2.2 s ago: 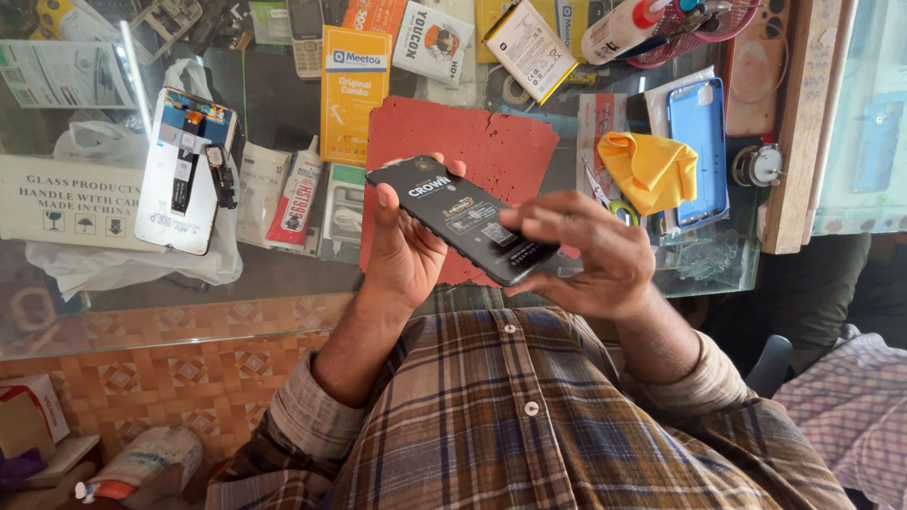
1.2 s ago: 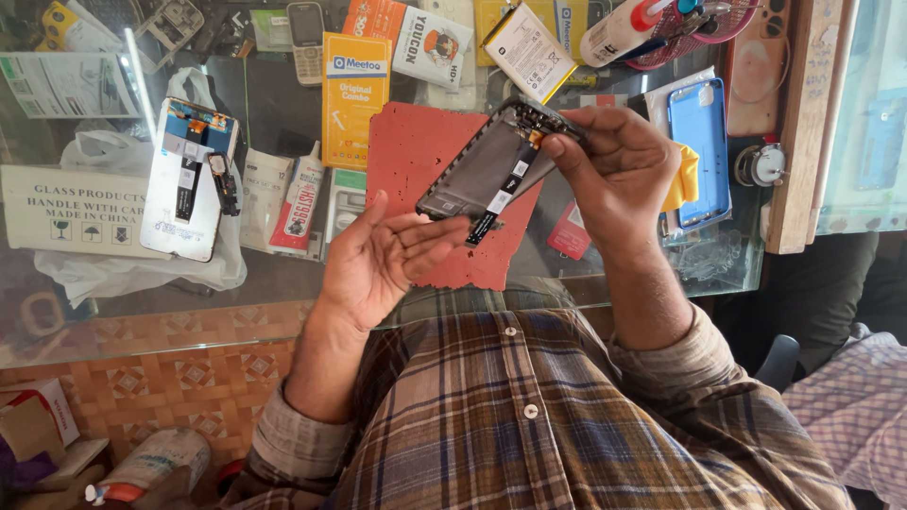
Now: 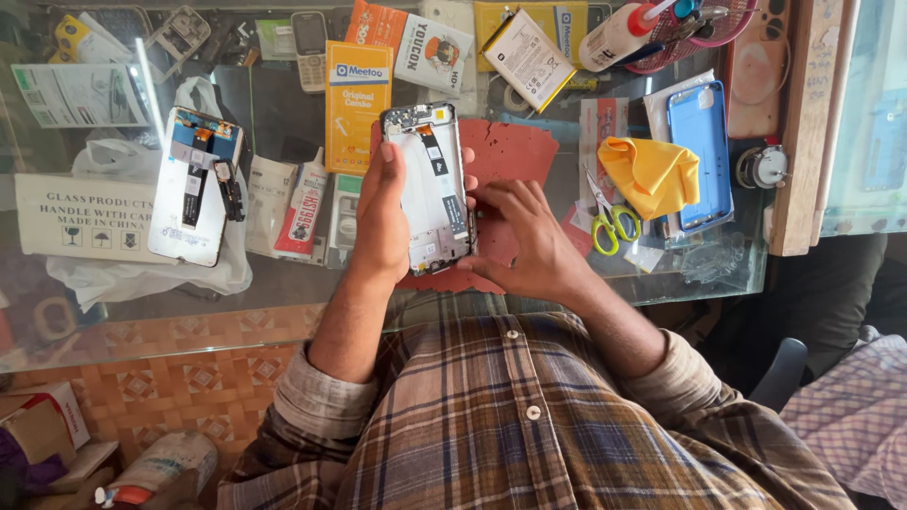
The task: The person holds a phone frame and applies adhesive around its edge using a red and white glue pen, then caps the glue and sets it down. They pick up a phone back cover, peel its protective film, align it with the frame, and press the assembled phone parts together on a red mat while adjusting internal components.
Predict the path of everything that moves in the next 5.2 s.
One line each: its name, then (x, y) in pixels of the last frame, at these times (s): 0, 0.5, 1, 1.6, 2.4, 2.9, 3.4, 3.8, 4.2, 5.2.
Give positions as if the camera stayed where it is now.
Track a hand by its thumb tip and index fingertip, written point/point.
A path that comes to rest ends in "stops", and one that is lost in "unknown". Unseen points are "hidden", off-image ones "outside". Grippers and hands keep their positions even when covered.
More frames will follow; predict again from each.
phone frame with display: (428, 187) (436, 190) (463, 217) (464, 241) (461, 231) (503, 238) (519, 256) (519, 268) (456, 250) (422, 208)
phone circuit board: hidden (479, 273) (559, 116) (511, 179) (511, 179) (511, 179) (511, 179) (511, 179) (511, 179) (645, 179)
left hand: (381, 144)/(434, 125) (401, 154)/(446, 135) (428, 175)/(485, 179) (448, 195)/(488, 213) (450, 187)/(483, 202) (481, 235)/(515, 247) (502, 269)/(523, 236) (510, 284)/(523, 239) (434, 223)/(474, 249) (426, 193)/(424, 152)
right hand: (463, 263)/(479, 193) (479, 269)/(474, 243) (582, 91)/(576, 64) (530, 192)/(531, 148) (530, 169)/(525, 128) (512, 230)/(515, 196) (529, 252)/(536, 225) (533, 262)/(540, 238) (571, 200)/(564, 134) (619, 188)/(670, 149)

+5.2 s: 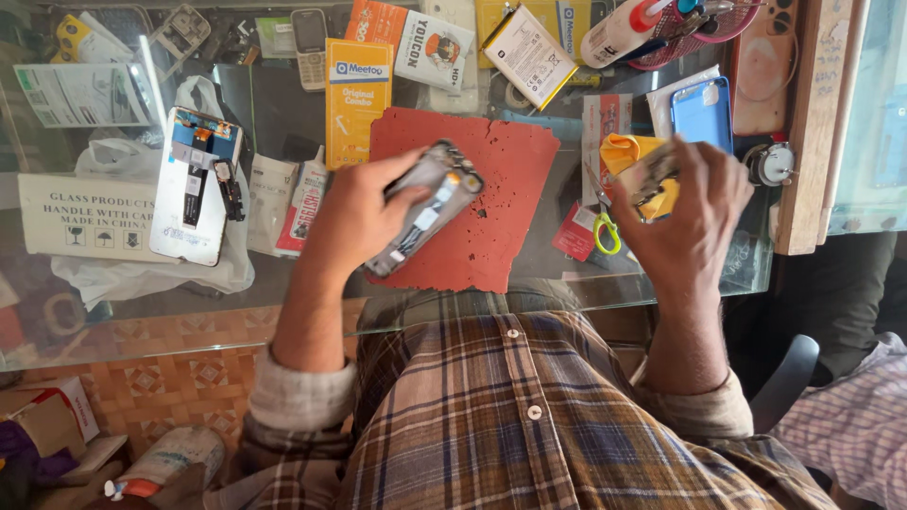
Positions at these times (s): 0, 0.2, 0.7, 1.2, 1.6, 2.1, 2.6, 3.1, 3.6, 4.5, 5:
phone frame with display: (422, 207) (464, 192) (455, 178) (461, 206) (455, 203) (453, 201) (453, 207) stops
phone circuit board: (648, 177) (605, 197) (608, 185) (608, 185) (608, 185) (608, 185) (610, 194) (600, 198) (591, 146) (414, 205) (406, 200)
left hand: (426, 192)/(424, 150) (470, 179)/(485, 142) (436, 166)/(472, 131) (434, 188)/(448, 141) (431, 246)/(399, 167) (308, 244)/(304, 217) (438, 253)/(400, 174) (434, 250)/(396, 176) (436, 266)/(385, 167) (409, 235)/(387, 223) (415, 247)/(378, 207)
right hand: (622, 186)/(674, 147) (586, 216)/(615, 159) (544, 222)/(549, 191) (484, 242)/(486, 165) (481, 240)/(476, 168) (482, 238)/(478, 166) (578, 175)/(606, 153) (588, 208)/(615, 190) (589, 164)/(609, 117) (427, 191)/(419, 159) (404, 175)/(411, 167)

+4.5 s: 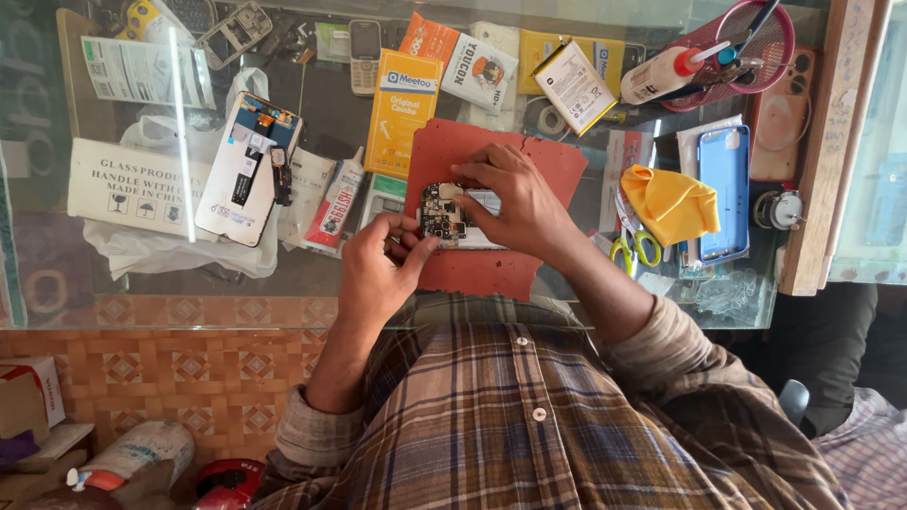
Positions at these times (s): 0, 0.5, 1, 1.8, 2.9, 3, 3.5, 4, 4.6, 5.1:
left hand: (434, 240)/(414, 227) (438, 253)/(408, 210) (432, 254)/(410, 212) (433, 253)/(416, 213) (431, 254)/(438, 230) (432, 253)/(439, 229) (446, 254)/(435, 234) (447, 231)/(432, 238) (444, 233)/(434, 236) (449, 220)/(441, 211)
right hand: (459, 199)/(457, 168) (441, 183)/(447, 175) (436, 199)/(441, 188) (429, 223)/(444, 190) (426, 198)/(440, 183) (424, 198)/(440, 180) (463, 156)/(468, 147) (497, 227)/(505, 222) (459, 207)/(471, 198) (472, 185)/(477, 178)

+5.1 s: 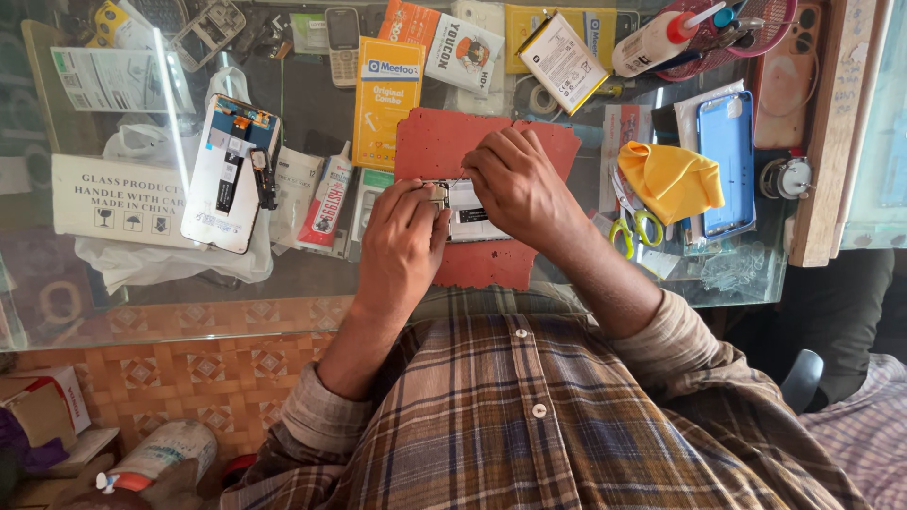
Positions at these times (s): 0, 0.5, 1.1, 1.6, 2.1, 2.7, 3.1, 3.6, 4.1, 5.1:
phone frame with display: (473, 211) (475, 210) (476, 211) (488, 209) (500, 205) (500, 208) (502, 206) (504, 208) (505, 208) (503, 216)
left hand: (443, 211)/(434, 202) (445, 211)/(439, 195) (443, 219)/(450, 178) (452, 199)/(465, 175) (473, 199)/(496, 172) (475, 203)/(498, 166) (477, 202)/(502, 163) (487, 198)/(504, 157) (487, 189)/(508, 154) (495, 185)/(491, 176)
right hand: (463, 174)/(468, 167) (457, 161)/(466, 153) (478, 184)/(486, 177) (563, 198)/(568, 183) (524, 229)/(544, 194) (523, 162)/(518, 139) (519, 158)/(527, 151) (522, 144)/(524, 138) (505, 152)/(519, 147) (499, 155)/(516, 146)

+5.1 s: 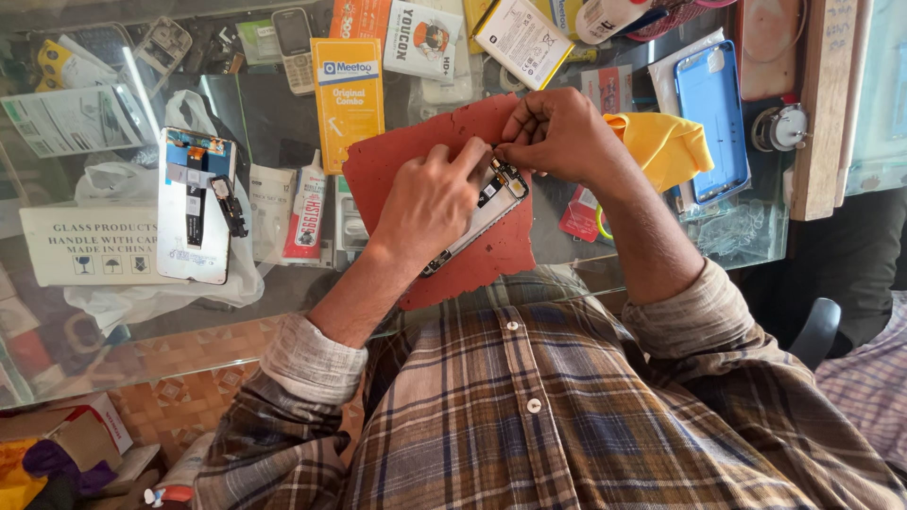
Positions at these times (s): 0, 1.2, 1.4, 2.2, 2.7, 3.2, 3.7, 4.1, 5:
left hand: (473, 175)/(468, 166) (466, 180)/(457, 187) (465, 182)/(457, 188) (465, 180)/(456, 184) (469, 179)/(467, 163) (463, 178)/(484, 144) (443, 199)/(432, 178) (439, 189)/(432, 180) (478, 224)/(482, 198)
right hand: (470, 147)/(486, 134) (476, 145)/(486, 131) (479, 145)/(487, 133) (476, 145)/(487, 131) (476, 145)/(487, 133) (494, 181)/(500, 137) (484, 242)/(525, 172) (509, 195)/(529, 168) (495, 224)/(500, 194)

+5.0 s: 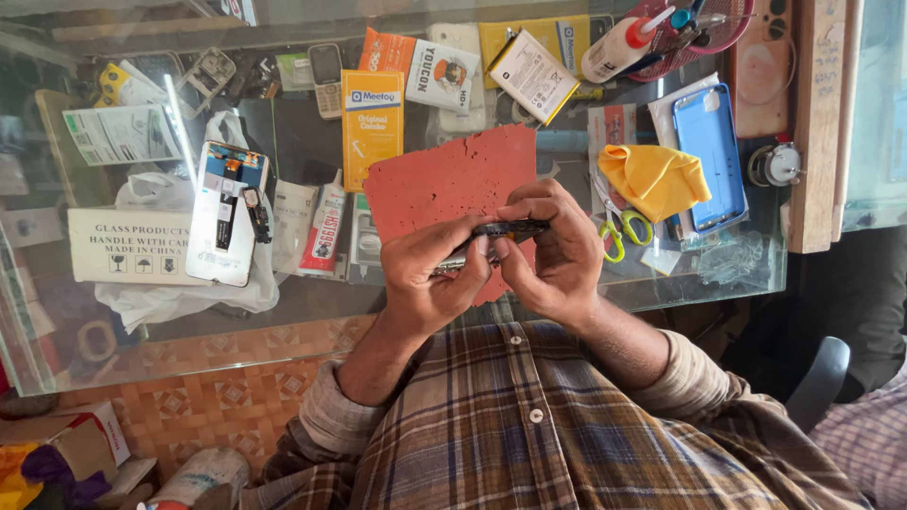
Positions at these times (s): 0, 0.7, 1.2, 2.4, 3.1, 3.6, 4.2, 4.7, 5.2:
left hand: (485, 240)/(490, 216) (491, 249)/(489, 228) (489, 245)/(498, 218) (455, 286)/(423, 225) (455, 278)/(430, 221) stops
right hand: (501, 242)/(506, 213) (504, 246)/(513, 227) (514, 247)/(519, 217) (496, 206)/(500, 196) (433, 211)/(446, 200) (434, 214)/(445, 203) (437, 212)/(446, 203) (446, 212)/(456, 201) (484, 207)/(496, 197)

